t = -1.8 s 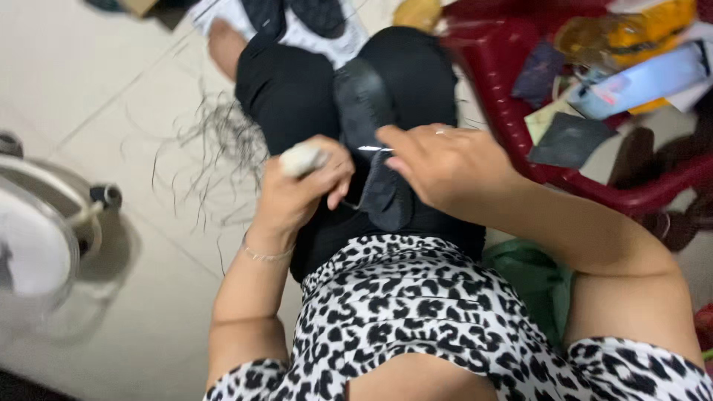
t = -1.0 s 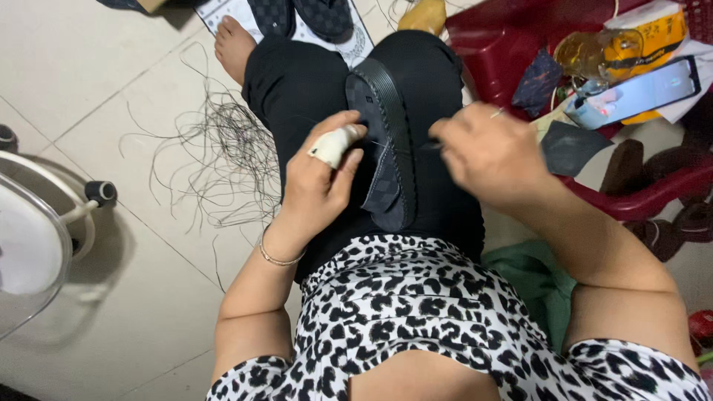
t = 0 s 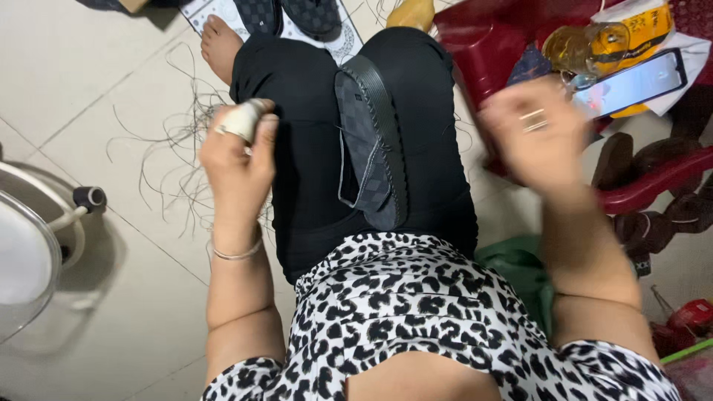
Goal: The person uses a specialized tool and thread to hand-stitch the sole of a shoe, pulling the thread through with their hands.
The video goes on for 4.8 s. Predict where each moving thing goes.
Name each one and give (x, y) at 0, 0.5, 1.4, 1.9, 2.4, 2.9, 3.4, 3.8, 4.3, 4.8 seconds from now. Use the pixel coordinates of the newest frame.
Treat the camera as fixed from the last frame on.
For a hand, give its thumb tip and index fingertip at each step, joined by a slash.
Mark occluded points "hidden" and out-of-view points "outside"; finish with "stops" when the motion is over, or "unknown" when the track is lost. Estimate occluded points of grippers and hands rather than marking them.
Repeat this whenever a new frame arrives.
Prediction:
wooden-handled stitching awl: (470, 145) (514, 135) hidden hidden hidden hidden hidden hidden hidden hidden
dark stitching thread: (312, 124) (324, 133) hidden hidden hidden hidden hidden hidden hidden hidden
left hand: (266, 116)/(269, 102) (262, 124)/(256, 111) (419, 156)/(415, 140) (420, 154)/(419, 140) stops
right hand: (504, 108)/(505, 106) (494, 100)/(496, 108) (570, 139)/(568, 131) (565, 137)/(595, 104) (574, 142)/(580, 114) (562, 143)/(574, 119) (559, 139)/(587, 114) (556, 137)/(584, 112) (584, 134)/(603, 113) (565, 131)/(564, 119)

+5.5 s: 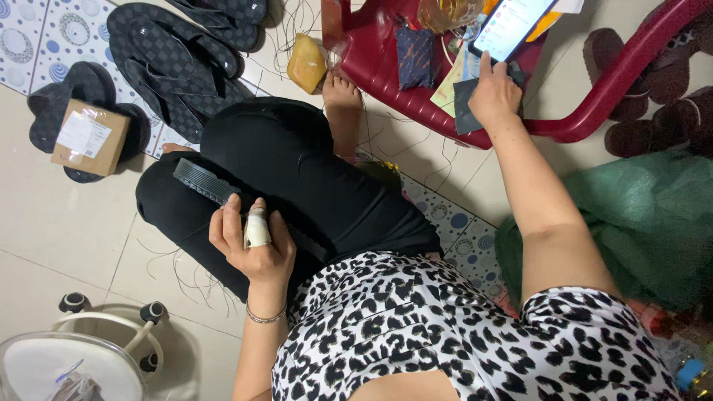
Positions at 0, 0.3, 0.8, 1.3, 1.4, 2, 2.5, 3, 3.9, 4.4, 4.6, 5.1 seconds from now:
right hand: (480, 89)/(487, 52) (497, 75)/(503, 39) (529, 48)/(539, 1) (516, 64)/(514, 27) (521, 54)/(520, 47) (507, 65)/(508, 20) (505, 66)/(504, 24) (499, 74)/(499, 41) (511, 65)/(513, 20) (508, 63)/(509, 20) (508, 68)/(507, 31) (509, 68)/(508, 32)

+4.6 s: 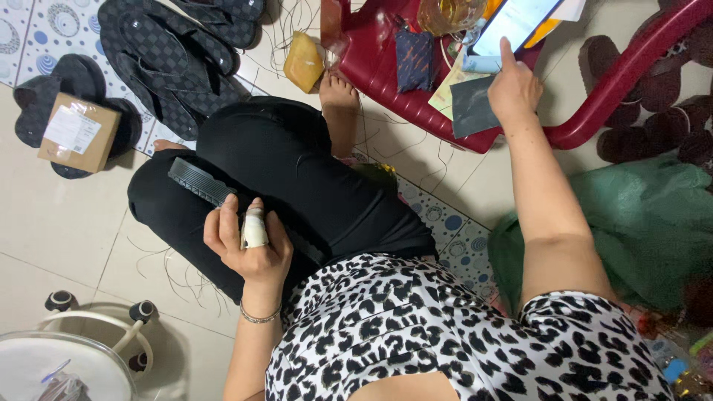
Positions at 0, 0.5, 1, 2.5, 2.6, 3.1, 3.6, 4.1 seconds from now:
black checkered flip-flop: (242, 203) (242, 204) (245, 205) (215, 222) (215, 222) (225, 221) (216, 222) (195, 231)
wooden-handled stitching awl: hidden hidden hidden (293, 190) (294, 179) (246, 209) (249, 215) (231, 216)
dark stitching thread: hidden hidden hidden (182, 246) (181, 246) (177, 249) (173, 252) (191, 233)
left hand: (261, 209)/(253, 202) (260, 209)/(252, 204) (260, 208)/(255, 204) (136, 251)/(156, 251) (118, 249)/(126, 256) (211, 245)/(211, 266) (223, 250)/(225, 266) (186, 251)/(191, 256)
right hand: (504, 73)/(505, 36) (506, 73)/(505, 37) (500, 70)/(497, 27) (278, 203)/(264, 180) (282, 192)/(270, 165) (259, 216)/(233, 205) (255, 220)/(233, 223) (238, 223)/(236, 211)

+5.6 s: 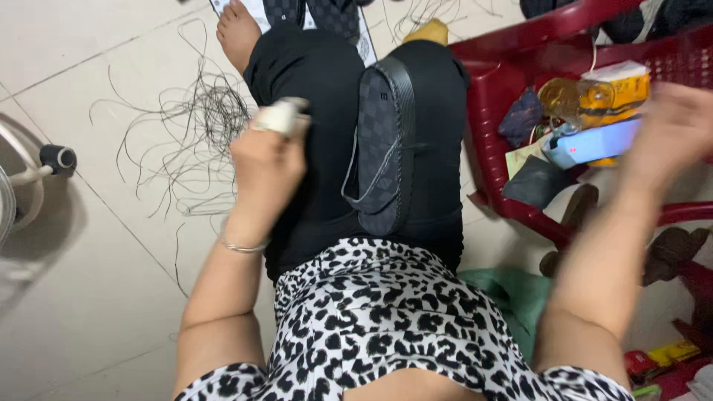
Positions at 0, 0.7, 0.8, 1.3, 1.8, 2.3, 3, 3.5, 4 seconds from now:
black checkered flip-flop: (384, 145) (384, 145) (384, 145) (384, 145) (389, 134) (391, 121) (398, 140) stops
wooden-handled stitching awl: hidden (462, 162) (461, 161) (459, 154) (457, 148) (405, 133) (547, 161) (487, 167) (485, 171)
dark stitching thread: (429, 145) (320, 114) (316, 105) (341, 131) (328, 147) (328, 147) (421, 160) (371, 133) (440, 140)
left hand: (302, 121)/(305, 107) (183, 10)/(241, 17) (192, 9)/(238, 20) (306, 108)/(308, 83) (405, 175)/(369, 185) (407, 162)/(384, 171) (345, 135)/(339, 107) (337, 129)/(330, 108) (374, 156)/(371, 140)
right hand: (674, 94)/(679, 83) (449, 172)/(437, 191) (478, 140)/(457, 187) (489, 148)/(477, 118) (455, 175)/(419, 140) (416, 139)/(420, 135) (524, 167)/(506, 118) (451, 185)/(451, 159) (447, 172)/(447, 172)

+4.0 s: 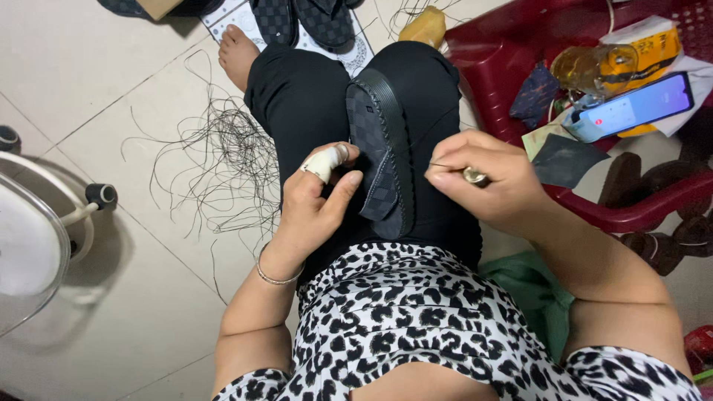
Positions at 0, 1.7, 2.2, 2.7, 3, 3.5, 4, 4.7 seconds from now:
wooden-handled stitching awl: (470, 174) hidden hidden hidden (415, 155) (403, 145) (437, 153) (437, 153)
dark stitching thread: (428, 143) hidden (323, 115) (319, 143) (357, 156) (334, 149) (350, 153) hidden
left hand: (358, 173)/(354, 156) (316, 118)/(345, 120) outside/(194, 38) (125, 110)/(133, 120) (349, 174)/(332, 185) (411, 181)/(380, 197) (391, 181)/(347, 194) (384, 182)/(349, 200)
right hand: (432, 180)/(433, 179) (583, 107)/(583, 89) (453, 99)/(450, 130) (494, 126)/(478, 88) (440, 165)/(408, 148) (410, 149)/(424, 141) (611, 102)/(634, 97) (591, 107)/(637, 134)

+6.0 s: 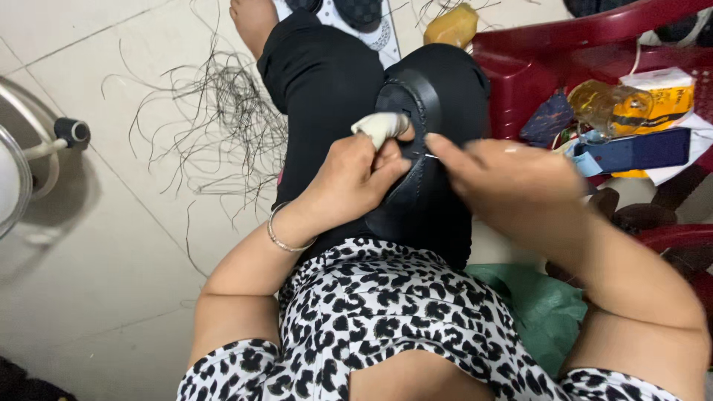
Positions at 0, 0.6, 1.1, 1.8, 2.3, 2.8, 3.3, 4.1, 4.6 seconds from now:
wooden-handled stitching awl: (437, 157) (486, 157) (461, 143) (472, 174) (485, 180) (501, 188) (521, 197) (472, 160) (428, 144)
dark stitching thread: hidden (440, 147) (439, 160) (437, 178) (444, 145) (303, 89) (326, 114) (353, 143) hidden
left hand: (411, 164)/(400, 162) (406, 152)/(376, 171) (408, 134)/(379, 163) (402, 118)/(381, 145) (354, 167)/(358, 160) (246, 49)/outside (432, 170)/(419, 122) (426, 122)/(424, 72) (402, 167)/(373, 166)
right hand: (451, 172)/(443, 149) (463, 151)/(453, 151) (461, 147)/(458, 158) (451, 173)/(453, 193) (590, 77)/(589, 88) (441, 183)/(435, 171) (483, 167)/(473, 178) (483, 163)/(435, 144) (426, 154)/(432, 133)

